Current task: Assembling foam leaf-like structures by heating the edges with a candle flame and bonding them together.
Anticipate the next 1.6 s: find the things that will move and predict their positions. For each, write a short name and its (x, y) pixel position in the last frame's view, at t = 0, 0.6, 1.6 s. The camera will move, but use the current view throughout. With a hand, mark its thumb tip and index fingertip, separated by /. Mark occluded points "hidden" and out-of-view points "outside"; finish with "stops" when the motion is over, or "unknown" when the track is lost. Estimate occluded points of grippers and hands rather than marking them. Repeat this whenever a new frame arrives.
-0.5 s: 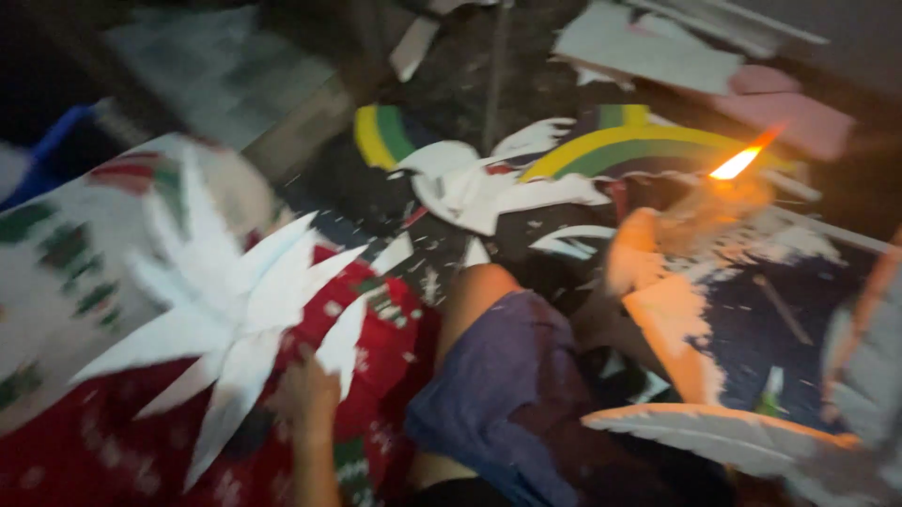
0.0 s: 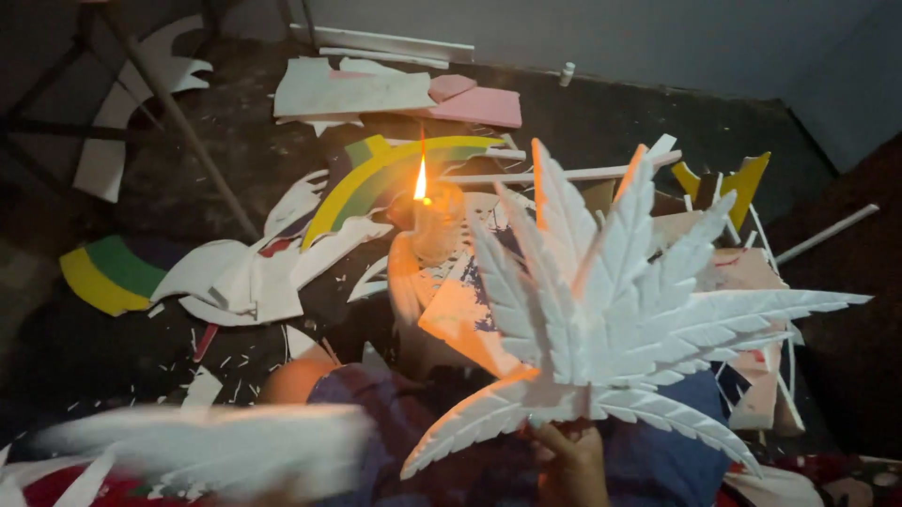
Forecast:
carved white foam leaf cluster: (606, 317) (610, 324) (589, 326)
single white foam leaf: (247, 493) (448, 368) (429, 374)
right hand: (541, 428)/(542, 413) (523, 448)/(538, 400) (517, 455)/(518, 423)

